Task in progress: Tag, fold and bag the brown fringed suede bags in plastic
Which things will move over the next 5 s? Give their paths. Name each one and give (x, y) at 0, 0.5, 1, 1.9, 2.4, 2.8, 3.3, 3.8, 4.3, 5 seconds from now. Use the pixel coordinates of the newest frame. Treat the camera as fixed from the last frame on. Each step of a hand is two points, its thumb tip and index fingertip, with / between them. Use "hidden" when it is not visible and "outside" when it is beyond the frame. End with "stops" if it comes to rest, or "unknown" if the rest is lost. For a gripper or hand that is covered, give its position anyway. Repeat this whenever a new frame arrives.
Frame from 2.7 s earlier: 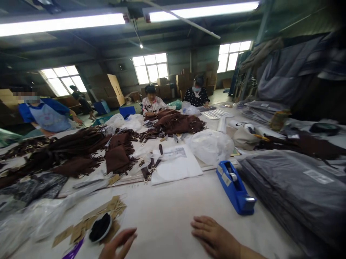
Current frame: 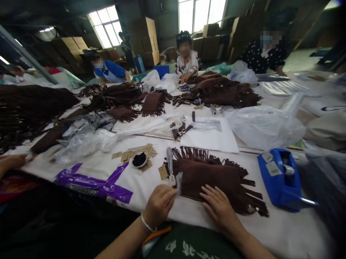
brown fringed suede bag: (211, 183) (199, 179) (204, 181) (210, 187) (208, 183) (208, 180) (207, 180) (207, 180) (205, 182) (210, 180)
left hand: (174, 196)/(179, 191) (172, 171)/(169, 170) (157, 173)/(156, 170) (183, 209)/(183, 207) (162, 180)/(160, 174) (177, 175)/(176, 175) (199, 183)/(199, 183) (161, 172)/(163, 177) (179, 166)/(187, 169) (194, 180)/(195, 168)
right hand: (204, 205)/(199, 193) (179, 197)/(173, 188) (190, 201)/(182, 193) (187, 206)/(184, 192) (189, 208)/(182, 192) (194, 205)/(185, 192) (193, 210)/(185, 203) (199, 199)/(188, 189) (205, 203)/(189, 190) (204, 181)/(200, 177)

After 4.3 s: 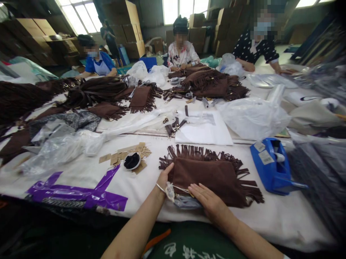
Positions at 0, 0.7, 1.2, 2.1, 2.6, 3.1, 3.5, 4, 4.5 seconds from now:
left hand: (177, 165)/(185, 167) (192, 177)/(193, 165) (214, 198)/(222, 180) (223, 204)/(245, 202) (230, 210)/(232, 216) (178, 154)/(179, 159) (201, 147)/(204, 154) (201, 190)/(209, 179) (184, 174)/(187, 173)
right hand: (207, 200)/(189, 189) (204, 178)/(199, 174) (266, 186)/(252, 181) (280, 182)/(253, 166) (219, 195)/(213, 178) (241, 160)/(232, 167) (220, 148)/(215, 155) (221, 186)/(210, 170) (226, 163)/(217, 156)

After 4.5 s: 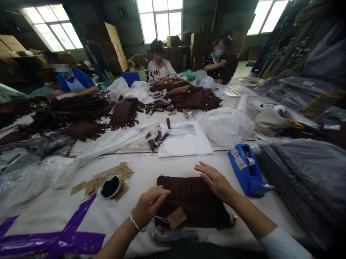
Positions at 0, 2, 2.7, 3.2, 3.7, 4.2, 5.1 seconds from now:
brown fringed suede bag: (190, 203) (204, 178) (189, 195) (189, 195) (189, 195) (189, 195) (194, 213)
clear plastic bag with printed text: (184, 139) (183, 138) (186, 138) (189, 140) (191, 147) (189, 162) (193, 197)
left hand: (164, 197)/(169, 194) (181, 147)/(176, 150) (174, 133)/(174, 135) (184, 154)/(182, 150) (173, 158)/(175, 158) (160, 172)/(159, 175) (147, 206)/(159, 207)
right hand: (204, 178)/(196, 171) (201, 183)/(194, 176) (190, 147)/(187, 152) (212, 147)/(205, 147) (224, 167)/(223, 161) (212, 179)/(206, 182) (229, 218)/(222, 213)

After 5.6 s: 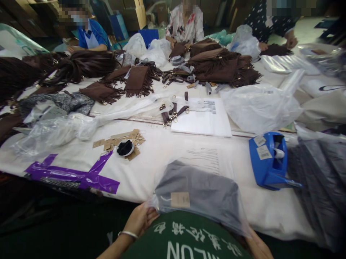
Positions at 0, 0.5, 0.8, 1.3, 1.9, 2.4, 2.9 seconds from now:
brown fringed suede bag: (197, 194) (203, 190) (215, 156) (203, 140) (199, 153) (199, 151) (198, 153)
clear plastic bag with printed text: (199, 189) (205, 187) (216, 154) (199, 147) (198, 159) (198, 159) (197, 163)
left hand: (154, 199)/(161, 203) (157, 199)/(163, 197) (150, 134)/(154, 134) (152, 156)/(154, 161) (171, 175)/(182, 171) (173, 181)/(183, 178) (174, 181)/(181, 176)
right hand: (246, 229)/(237, 217) (264, 227)/(255, 212) (322, 167)/(297, 152) (259, 178)/(246, 171) (192, 180)/(188, 160) (211, 180)/(198, 169) (222, 163)/(214, 159)

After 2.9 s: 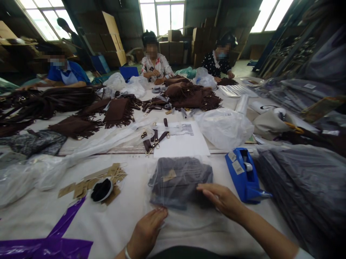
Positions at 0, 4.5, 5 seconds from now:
brown fringed suede bag: (181, 182) (195, 195) (200, 197)
clear plastic bag with printed text: (182, 194) (194, 205) (201, 206)
left hand: (161, 223)/(168, 214) (165, 220)/(170, 207) (235, 240)/(239, 233)
right hand: (204, 190)/(196, 186) (230, 251)/(223, 233) (243, 228)/(236, 214)

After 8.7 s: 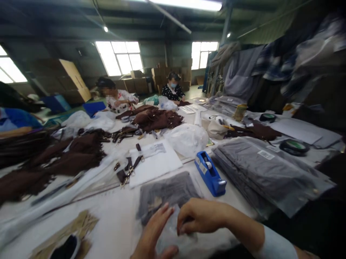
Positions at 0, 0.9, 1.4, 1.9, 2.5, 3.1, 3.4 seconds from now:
clear plastic bag with printed text: (170, 212) (172, 225) (172, 220) (174, 214) (168, 218) (169, 221) (169, 212)
right hand: (186, 228)/(180, 233) outside unknown

